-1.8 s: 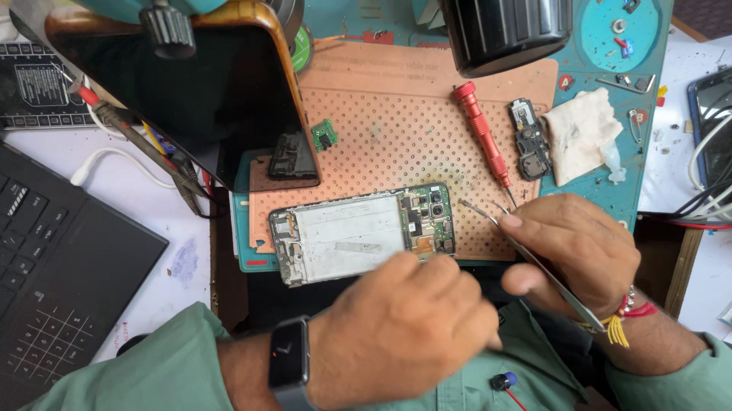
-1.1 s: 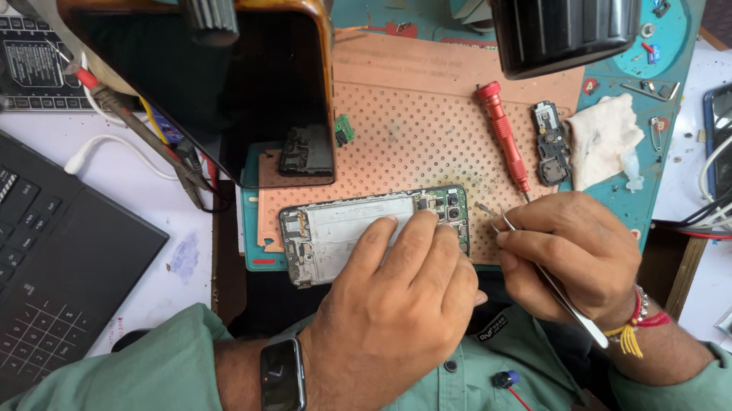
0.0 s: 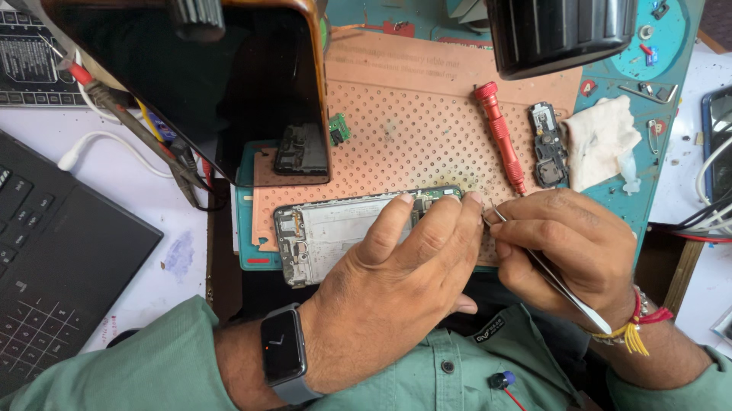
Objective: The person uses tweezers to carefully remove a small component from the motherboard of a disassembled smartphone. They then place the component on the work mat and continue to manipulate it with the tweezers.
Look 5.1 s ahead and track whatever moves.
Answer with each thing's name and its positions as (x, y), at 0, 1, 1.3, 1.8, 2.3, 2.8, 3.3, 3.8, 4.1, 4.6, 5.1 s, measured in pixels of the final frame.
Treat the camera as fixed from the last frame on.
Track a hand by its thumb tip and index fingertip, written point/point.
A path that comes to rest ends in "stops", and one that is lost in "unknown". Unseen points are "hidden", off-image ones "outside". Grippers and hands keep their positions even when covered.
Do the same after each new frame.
curved metal tweezers: (549, 274) (546, 273) (544, 273) (537, 276) (535, 278) (533, 279) (534, 275) (546, 278) (565, 287) (541, 271) (524, 275)
left hand: (469, 301)/(464, 215) (460, 294)/(463, 217) (462, 290)/(463, 215) (462, 290)/(461, 215) (461, 284)/(463, 214) (466, 288)/(455, 228) (462, 287)/(463, 219) (475, 321)/(469, 263) (472, 316)/(477, 275) (485, 390)/(446, 394) (510, 339)/(466, 311)
right hand: (504, 241)/(504, 229) (497, 242)/(503, 228) (498, 242)/(502, 229) (493, 242)/(499, 231) (492, 241)/(494, 230) (490, 246)/(496, 232) (494, 240)/(499, 231) (499, 241)/(508, 233) (520, 254)/(527, 237) (501, 238)/(519, 225) (483, 242)/(491, 233)

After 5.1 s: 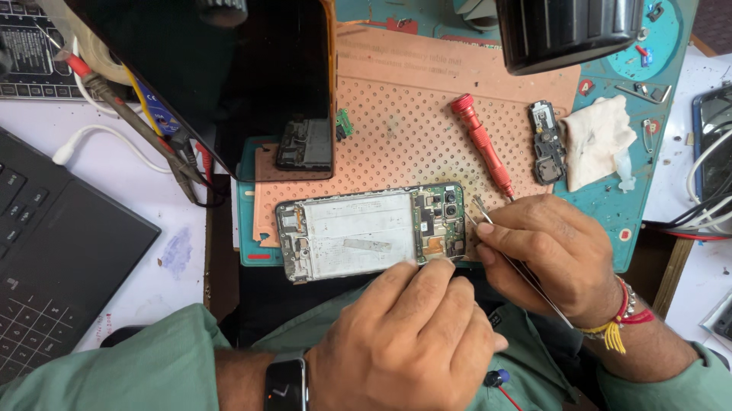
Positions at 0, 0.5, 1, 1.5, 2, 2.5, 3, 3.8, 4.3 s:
left hand: (510, 329)/(467, 302) (480, 323)/(435, 306) (475, 319)/(429, 304) stops
right hand: (482, 236)/(491, 227) (475, 246)/(480, 232) (470, 245)/(478, 236) (472, 247)/(481, 235) stops

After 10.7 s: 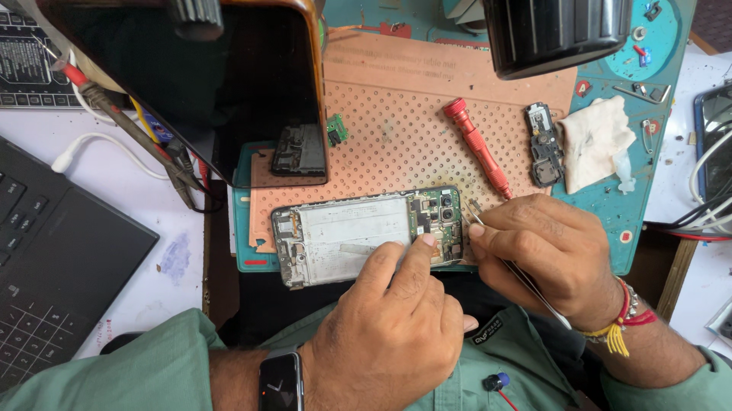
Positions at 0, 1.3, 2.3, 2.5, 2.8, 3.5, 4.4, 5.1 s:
curved metal tweezers: (519, 273) (516, 273) (517, 269) (517, 269) (516, 270) (549, 326) (562, 332) (557, 333)
left hand: (465, 327)/(418, 311) (463, 329)/(417, 310) (462, 330)/(417, 312) (463, 326)/(423, 308) (462, 327)/(422, 310) (470, 303)/(458, 285) (481, 335)/(432, 338) (456, 318)/(440, 315)
right hand: (479, 246)/(481, 234) (475, 250)/(480, 237) (478, 244)/(480, 231) (477, 245)/(481, 230) (475, 244)/(482, 229) (493, 306)/(513, 279) outside/(527, 288) outside/(530, 300)

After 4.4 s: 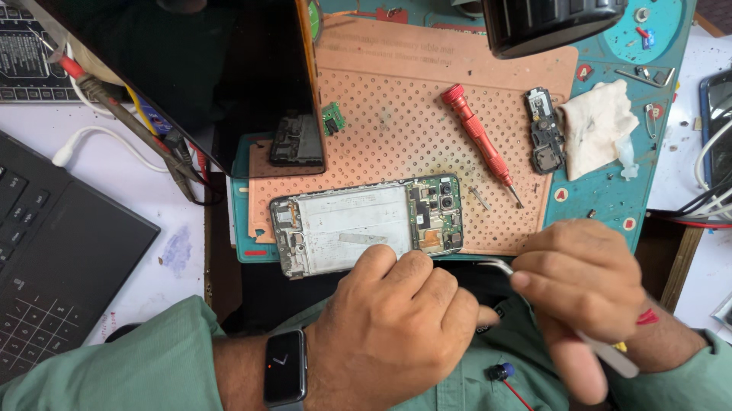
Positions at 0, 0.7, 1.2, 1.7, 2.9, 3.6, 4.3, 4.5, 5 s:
curved metal tweezers: (563, 317) (558, 318) (654, 246) (574, 264) (557, 238) (559, 237) (553, 245) (553, 248) (561, 242)
left hand: (481, 321)/(432, 325) (455, 305)/(440, 302) (456, 286)/(468, 229) (439, 283)/(463, 227) (458, 280)/(464, 236) (457, 276)/(458, 246) (460, 281)/(458, 246) (460, 285)/(457, 248) (453, 280)/(455, 246)
right hand: (580, 405)/(528, 274) (568, 406)/(530, 286) (662, 256)/(670, 200) (521, 235)/(529, 220) (501, 223)/(506, 212) (498, 226)/(505, 210) (498, 235)/(500, 211) (498, 238)/(499, 212) (506, 231)/(511, 213)

